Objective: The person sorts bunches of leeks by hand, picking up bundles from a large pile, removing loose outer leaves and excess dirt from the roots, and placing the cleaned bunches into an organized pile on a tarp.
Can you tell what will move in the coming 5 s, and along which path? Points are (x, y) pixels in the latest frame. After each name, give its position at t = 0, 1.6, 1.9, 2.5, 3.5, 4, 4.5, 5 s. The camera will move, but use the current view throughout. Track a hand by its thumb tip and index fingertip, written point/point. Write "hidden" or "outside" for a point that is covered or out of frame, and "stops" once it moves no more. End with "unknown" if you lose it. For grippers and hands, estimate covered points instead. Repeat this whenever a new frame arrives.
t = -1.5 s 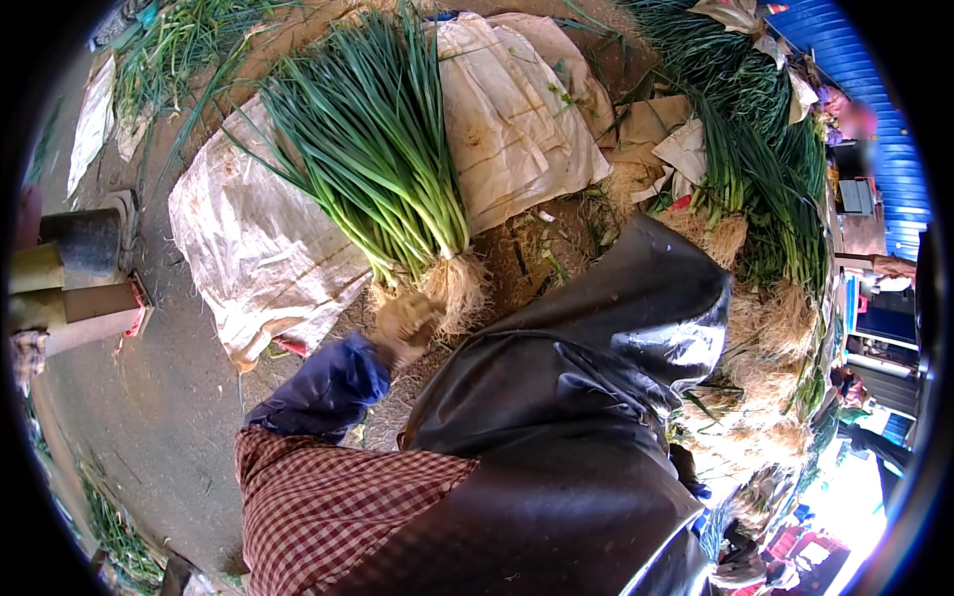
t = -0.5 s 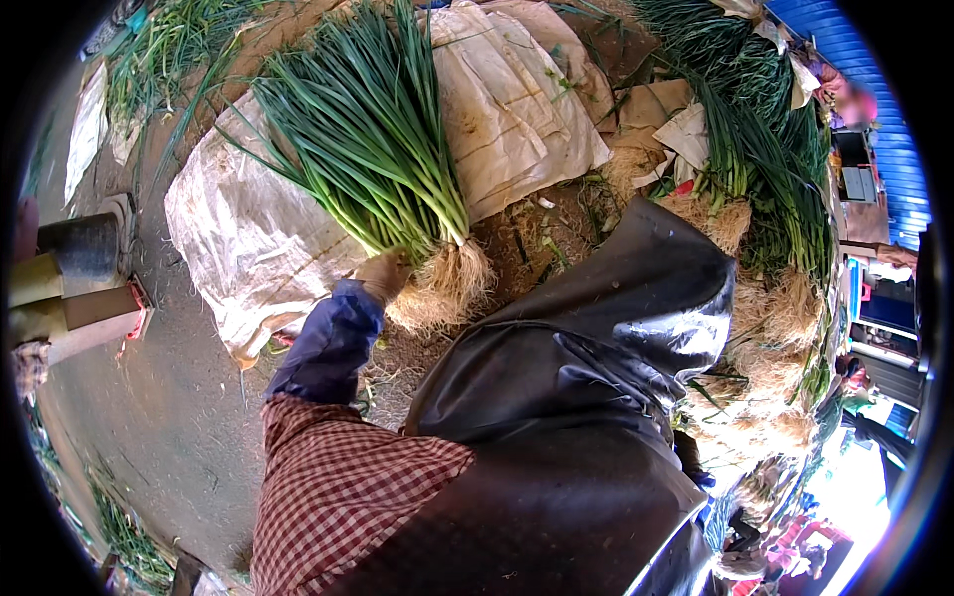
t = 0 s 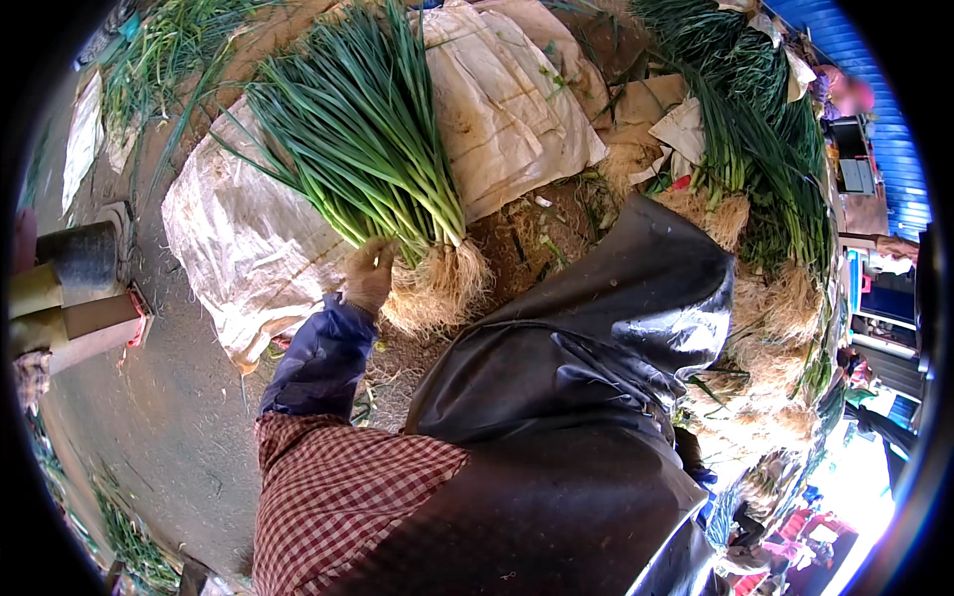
printed paper sack: (797, 74) (797, 74) (797, 74) (797, 74) (797, 74) (797, 74) (845, 279) (840, 289)
left hand: (394, 242)/(393, 239) (400, 225)/(408, 220) (429, 248)/(439, 228) (428, 255)/(428, 252) (636, 224)/(637, 218) (708, 420)/(728, 412) (677, 400)/(686, 393) (645, 397)/(651, 388)
right hand: (665, 445)/(665, 442) (662, 442)/(662, 440) (663, 442)/(663, 439) (661, 440)/(661, 439) (660, 424)/(660, 416) (718, 401)/(726, 389) (826, 327)/(838, 318) (842, 323)/(831, 320)

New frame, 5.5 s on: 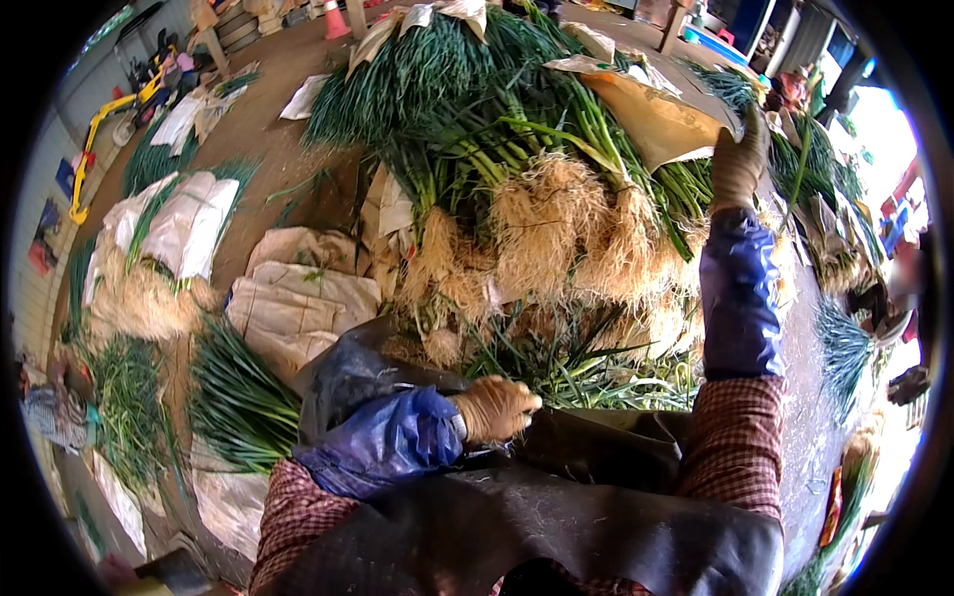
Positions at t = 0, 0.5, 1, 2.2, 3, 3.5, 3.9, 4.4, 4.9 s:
small bunch of leeks: (428, 179) (416, 190) (438, 243) (458, 300) (465, 319) (451, 312) (472, 322) (464, 348) (454, 358)
left hand: (527, 416)/(535, 397) (452, 222)/(428, 219) (465, 303)/(477, 288) (494, 411)/(513, 408) (500, 412)/(512, 410) (515, 418)/(516, 411) (511, 418)/(527, 413) (530, 464)/(522, 460) (533, 460)/(535, 453)
right hand: (724, 130)/(744, 105) (540, 350)/(528, 338) (538, 307)/(512, 314) (596, 234)/(602, 230) (515, 342)/(518, 344) (563, 336)/(554, 333) (510, 297)/(502, 312) (483, 315)/(484, 324) (480, 367)/(483, 376)

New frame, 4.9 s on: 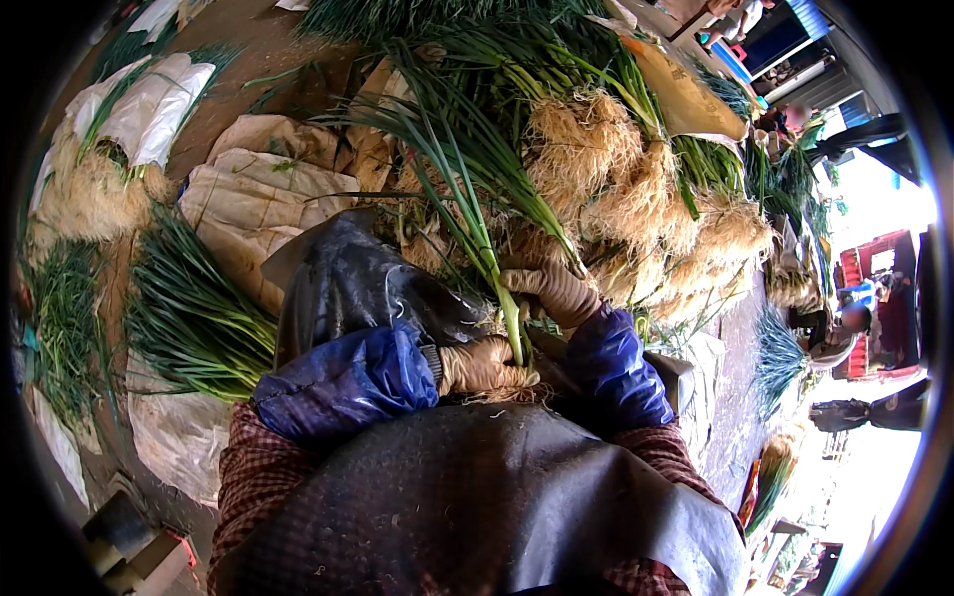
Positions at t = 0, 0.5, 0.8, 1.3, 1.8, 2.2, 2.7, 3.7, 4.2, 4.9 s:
small bunch of leeks: (486, 256) (484, 238) (460, 219) (413, 216) (444, 233) (458, 231) (457, 235) (495, 199) (492, 229) (496, 230)
left hand: (536, 379)/(533, 373) (514, 306)/(527, 299) (498, 297)/(503, 281) (482, 279)/(490, 279) (512, 301)/(526, 291) (518, 319)/(519, 300) (513, 323)/(521, 302) (488, 284)/(493, 265) (519, 317)/(521, 304) (503, 319)/(512, 307)
right hand: (505, 271)/(500, 284) (561, 288)/(563, 293) (714, 288)/(704, 273) (558, 253)/(556, 258) (547, 262)/(515, 247) (564, 241)/(564, 229) (575, 240)/(582, 242) (533, 385)/(534, 368) (550, 233)/(544, 227) (510, 310)/(540, 316)

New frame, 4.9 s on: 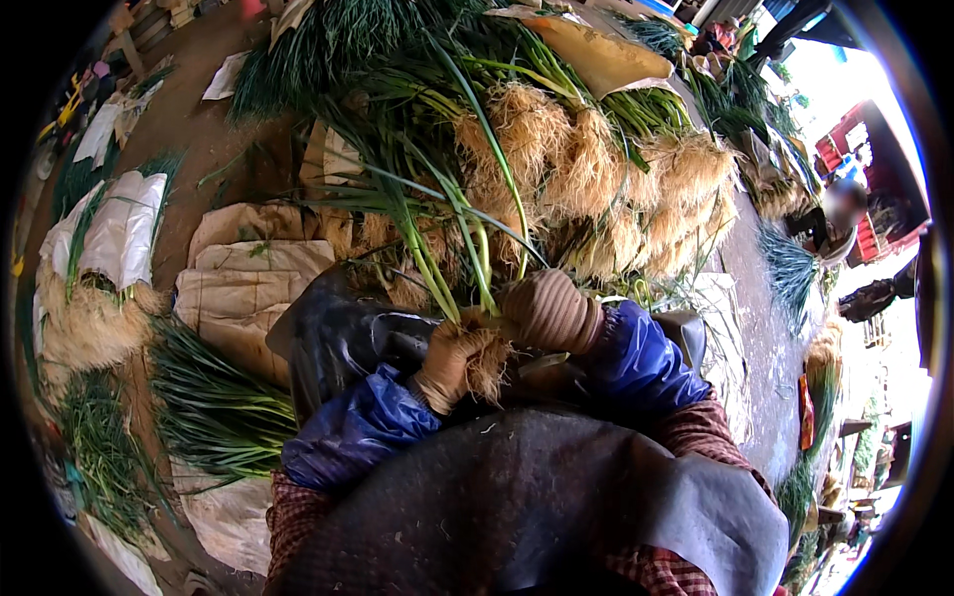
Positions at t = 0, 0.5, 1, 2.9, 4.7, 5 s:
small bunch of leeks: (455, 253) (448, 247) (443, 244) (398, 241) (454, 283) (458, 274)
left hand: (488, 333)/(493, 318) (465, 319)/(481, 307) (463, 324)/(477, 330) (479, 322)/(490, 282) (504, 350)/(507, 338) (493, 336)/(495, 321)
right hand: (489, 323)/(521, 319) (571, 276)/(554, 249) (481, 329)/(445, 286) (495, 237)/(492, 245) (529, 371)/(540, 361) (537, 368)/(544, 357)

